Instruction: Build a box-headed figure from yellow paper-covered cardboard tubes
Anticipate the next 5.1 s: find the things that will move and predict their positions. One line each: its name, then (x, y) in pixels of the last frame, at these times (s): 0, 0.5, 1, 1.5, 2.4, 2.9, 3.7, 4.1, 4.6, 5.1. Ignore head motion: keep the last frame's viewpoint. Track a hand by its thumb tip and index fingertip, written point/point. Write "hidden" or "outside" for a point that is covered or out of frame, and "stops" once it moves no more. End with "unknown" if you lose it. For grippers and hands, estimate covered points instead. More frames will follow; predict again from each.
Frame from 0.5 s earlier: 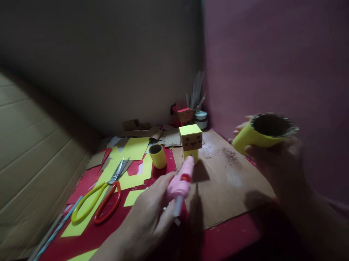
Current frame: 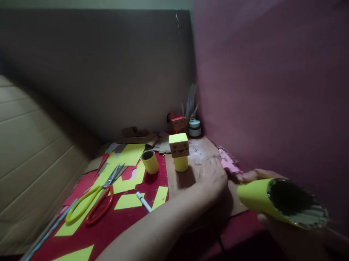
yellow paper-covered cardboard tube: (275, 201) (251, 190) (237, 184) (203, 146) (205, 156) (197, 163) (197, 169) (195, 171) (191, 172) (190, 173)
box-headed figure with yellow tube body: (179, 149) (179, 149) (179, 149) (178, 146) (164, 158) (155, 163) (157, 167) (160, 169) stops
left hand: (219, 172)/(218, 163) (184, 177)/(185, 183) (178, 161)/(164, 145) (189, 155)/(168, 135) (157, 152)/(165, 147) (146, 158)/(155, 157) (146, 161)/(156, 149) (152, 163)/(160, 150) stops

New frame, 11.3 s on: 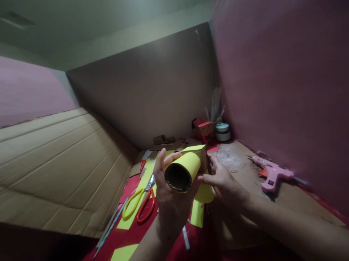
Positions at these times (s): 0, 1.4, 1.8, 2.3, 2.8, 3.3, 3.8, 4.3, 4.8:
yellow paper-covered cardboard tube: (183, 171) (191, 171) (191, 172) (188, 173) (189, 173) (188, 172) (194, 164) (199, 168) (198, 168)
box-headed figure with yellow tube body: (202, 168) (208, 164) (209, 164) (209, 163) (208, 165) (208, 164) (211, 156) (210, 157) (213, 159)
left hand: (200, 176)/(164, 150) (195, 177)/(189, 164) (194, 176)/(188, 164) (187, 173)/(178, 155) (184, 170)/(185, 163) (180, 168)/(177, 157) (188, 166)/(179, 154) (203, 178)/(191, 159) (203, 176)/(188, 156)
right hand: (197, 177)/(199, 155) (206, 175)/(204, 152) (206, 176)/(205, 151) (205, 173)/(206, 149) (203, 174)/(204, 152) (204, 171)/(204, 152) (209, 164)/(211, 146) (212, 163)/(212, 139) (216, 165)/(212, 142)

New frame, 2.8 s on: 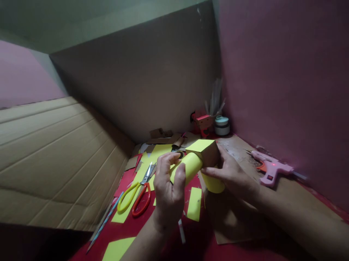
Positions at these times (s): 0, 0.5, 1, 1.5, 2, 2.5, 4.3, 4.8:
yellow paper-covered cardboard tube: (186, 168) (185, 167) (191, 159) (196, 162) (195, 162) (192, 157) (198, 141) (197, 140)
box-headed figure with yellow tube body: (207, 159) (207, 158) (211, 149) (210, 150) (212, 153) (215, 154) (211, 148) (208, 146)
left hand: (180, 165)/(181, 157) (176, 162)/(174, 150) (185, 161)/(176, 148) (201, 172)/(189, 154) (200, 171)/(185, 150) (187, 160)/(176, 147) (183, 164)/(170, 150) (186, 163)/(175, 148)
right hand: (201, 169)/(203, 146) (202, 166)/(203, 146) (207, 159)/(210, 140) (210, 158)/(211, 133) (214, 160)/(211, 136) (218, 155)/(218, 138) (209, 136)/(210, 131) (191, 164)/(192, 148)

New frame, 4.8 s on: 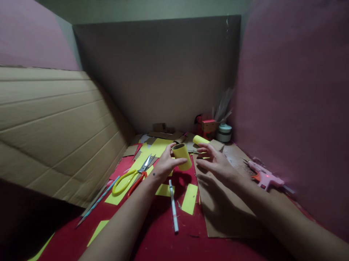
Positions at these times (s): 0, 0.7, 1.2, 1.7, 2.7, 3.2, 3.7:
yellow paper-covered cardboard tube: (182, 157) (197, 167) (205, 168) (203, 172) (201, 177) stops
scissors with yellow and red handles: (140, 172) (140, 172) (140, 172) (140, 172) (139, 174) (135, 169) (170, 180)
left hand: (188, 159)/(178, 144) (202, 173)/(189, 144) (192, 161)/(184, 145) (198, 174)/(188, 153) (138, 182)/(136, 177) (137, 177)/(138, 168) (158, 185)/(174, 170)
right hand: (196, 160)/(197, 146) (196, 170)/(194, 150) (204, 158)/(195, 158) (202, 157)/(192, 162) (203, 180)/(193, 170) (205, 182)/(191, 169) (204, 181)/(190, 167)

